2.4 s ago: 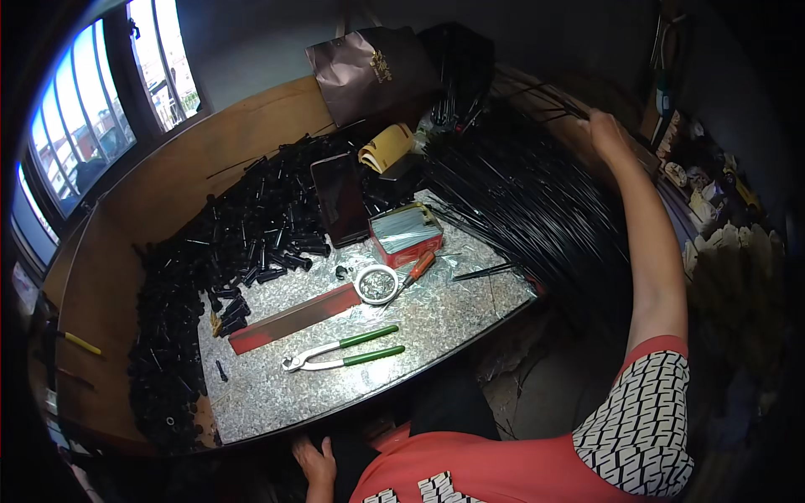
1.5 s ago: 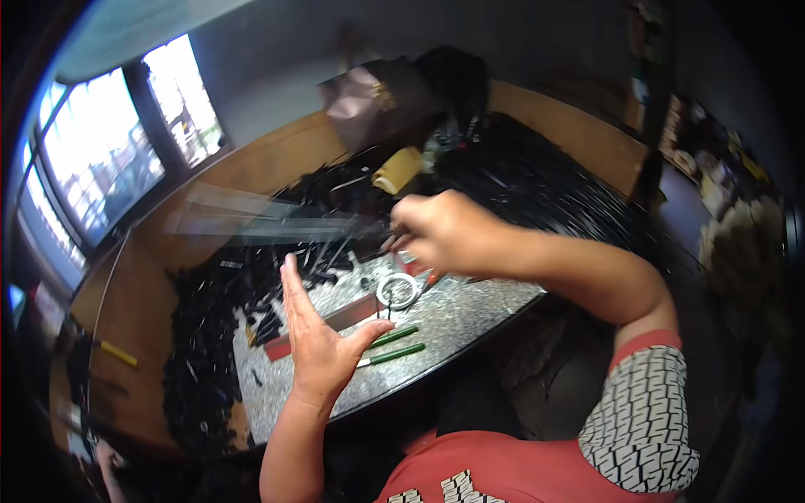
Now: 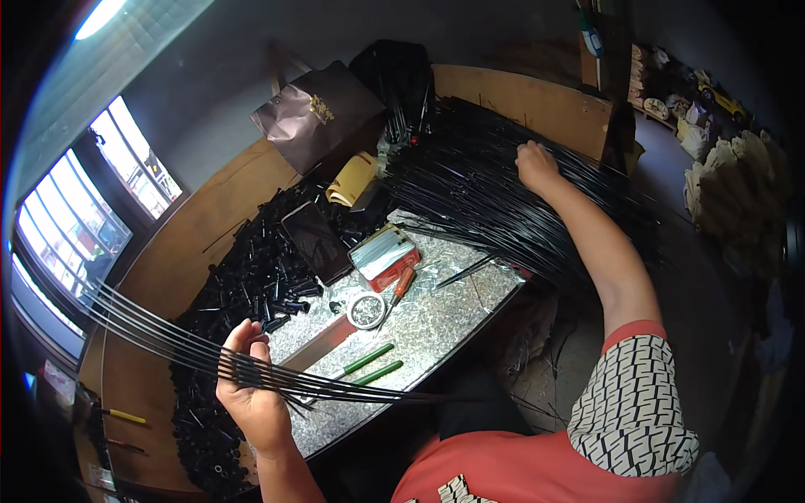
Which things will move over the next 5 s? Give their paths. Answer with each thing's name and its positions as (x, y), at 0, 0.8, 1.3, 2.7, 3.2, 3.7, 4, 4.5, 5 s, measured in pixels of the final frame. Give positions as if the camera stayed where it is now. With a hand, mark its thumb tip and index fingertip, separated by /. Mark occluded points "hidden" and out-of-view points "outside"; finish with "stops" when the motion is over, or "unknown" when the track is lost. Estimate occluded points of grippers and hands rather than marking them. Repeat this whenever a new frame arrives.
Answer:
bundle of black umbrella ribs: (258, 373) (230, 340) (222, 374) (218, 391) (251, 367) (266, 349) (266, 346) (255, 348) (253, 358)
green-handled pincers: (348, 377) (348, 377) (348, 377) (380, 348) (369, 345) stops
left hand: (258, 343)/(248, 321) (262, 319)/(183, 308) (243, 357)/(169, 340) (212, 364)/(205, 347) (232, 337)/(226, 327) (241, 323)/(233, 299) (240, 324)/(231, 297) (228, 320)/(221, 301) (229, 326)/(223, 312)
right hand: (522, 161)/(526, 159) (389, 299)/(393, 299) (286, 360)/(298, 359) (396, 351)/(384, 330) (361, 413)/(348, 410) (347, 387)/(330, 383) (339, 386)/(321, 375) (333, 386)/(309, 367) (339, 390)/(305, 363)

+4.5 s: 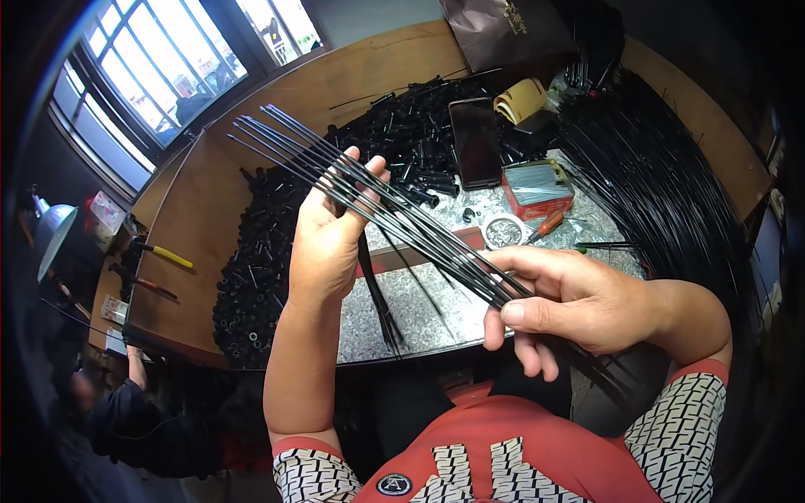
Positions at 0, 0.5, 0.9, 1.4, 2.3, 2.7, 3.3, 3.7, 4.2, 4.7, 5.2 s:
bundle of black umbrella ribs: (402, 226) (391, 238) (380, 210) (417, 318) (431, 310) (431, 308) (436, 306) (431, 305) stops
left hand: (371, 181)/(364, 157) (367, 188)/(361, 170) (371, 159)/(371, 143) (428, 359)/(443, 308) (455, 361)/(445, 303) (460, 356)/(445, 301) (456, 351)/(448, 299) (458, 358)/(442, 301) stops
right hand: (507, 311)/(466, 274) (504, 317)/(460, 267) (484, 318)/(461, 296) (470, 366)/(473, 365) (517, 335)/(512, 328) (550, 182)/(550, 179) (551, 173)/(545, 168) (459, 230)/(449, 224) (451, 228)/(446, 223) stops

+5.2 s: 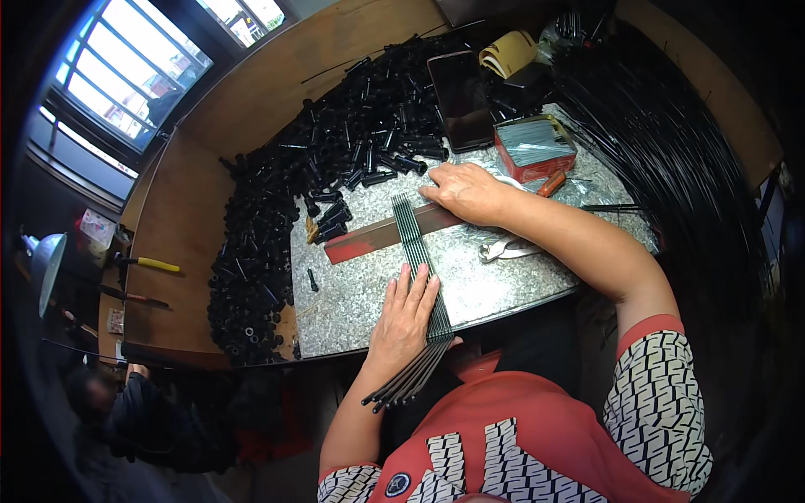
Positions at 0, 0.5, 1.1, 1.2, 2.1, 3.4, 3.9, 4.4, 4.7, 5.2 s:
right hand: (439, 198)/(436, 193) (442, 191)/(440, 188) (430, 194)/(431, 193) (425, 194)/(425, 192) (559, 140)/(559, 142) (441, 194)/(438, 189) (434, 191)/(424, 186) (434, 192)/(421, 187) (431, 192)/(417, 187) (429, 192)/(414, 187)

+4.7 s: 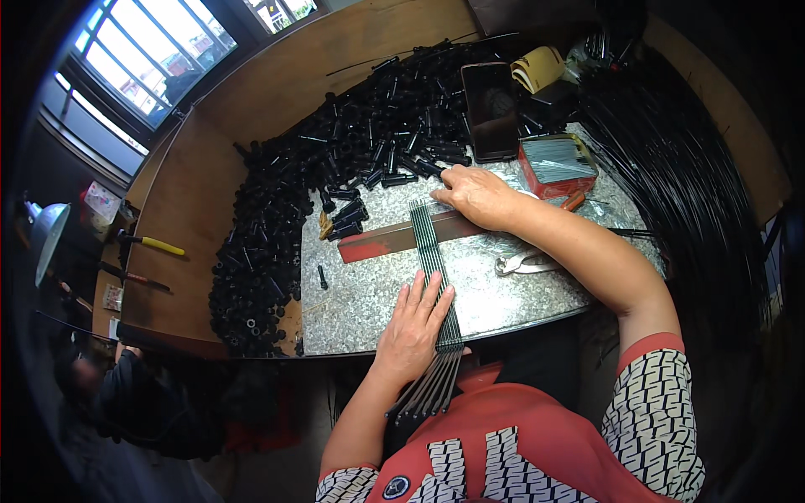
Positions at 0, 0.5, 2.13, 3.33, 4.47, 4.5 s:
bundle of black umbrella ribs: (436, 287) (436, 287) (478, 323) hidden (444, 282) (444, 282)
right hand: (452, 199)/(438, 193) (449, 200)/(435, 193) (341, 210)/(339, 206) (336, 202)/(334, 201) outside outside

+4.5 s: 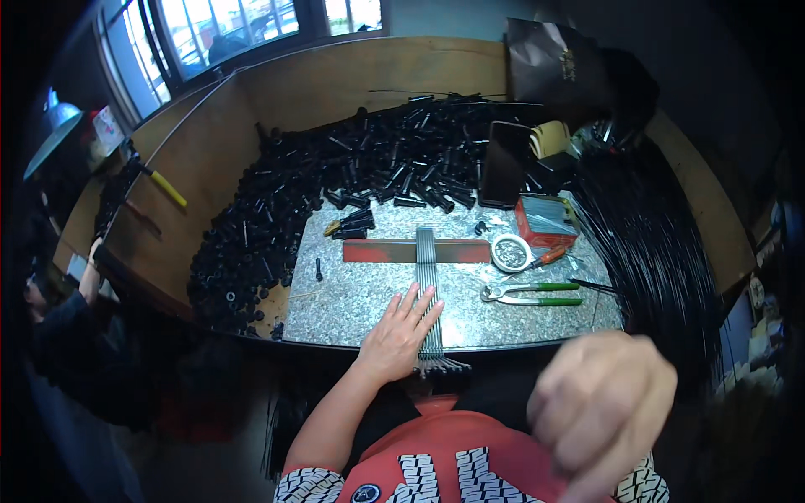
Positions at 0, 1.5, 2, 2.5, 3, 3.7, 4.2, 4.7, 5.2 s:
bundle of black umbrella ribs: (428, 299) (443, 300) (441, 305) (443, 306) (444, 304) (444, 308) (442, 310) (446, 315) (439, 316)
thin metal wire: hidden (502, 259) (479, 294) (471, 289) (486, 300) (457, 317) (448, 318) (442, 313) (437, 317)
left hand: (420, 345)/(439, 303) (448, 328)/(452, 308) (444, 319)/(446, 302) (450, 323)/(452, 305) (452, 326)/(459, 310) (463, 346)/(458, 308) (463, 356)/(450, 300) (437, 339)/(434, 305) (445, 344)/(441, 314)
right hand: (570, 476)/(566, 475) (514, 257)/(506, 243) (513, 306)/(492, 293) (509, 308)/(493, 299) (513, 307)/(504, 298) (496, 313)/(483, 305) (488, 323)/(468, 309) (492, 317)/(471, 304) (486, 325)/(468, 304)

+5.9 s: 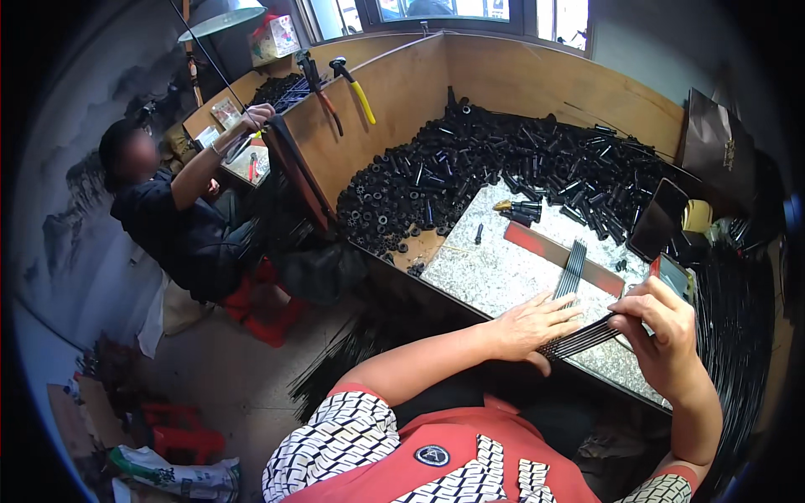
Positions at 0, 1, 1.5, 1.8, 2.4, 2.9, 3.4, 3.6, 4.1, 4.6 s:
bundle of black umbrella ribs: (562, 314) (544, 275) (521, 315) (533, 316) (594, 332) (576, 331) (604, 343) (591, 347) (563, 358) (553, 356)
left hand: (544, 370)/(581, 318) (563, 257)/(558, 264) (472, 287)/(488, 289) (519, 310)/(541, 316) (548, 390)/(560, 381) (594, 320)/(605, 247) (607, 339)/(625, 271) (618, 372)/(633, 284) (434, 194)/(430, 193) (438, 197)/(433, 191)
right hand: (612, 322)/(617, 307) (738, 258)/(740, 253) (533, 329)/(514, 321) (600, 304)/(577, 305) (561, 350)/(561, 350) (533, 366)/(538, 364) (559, 375)/(546, 353) (556, 354)/(546, 343) (553, 336)/(550, 343) (550, 334)/(546, 340)

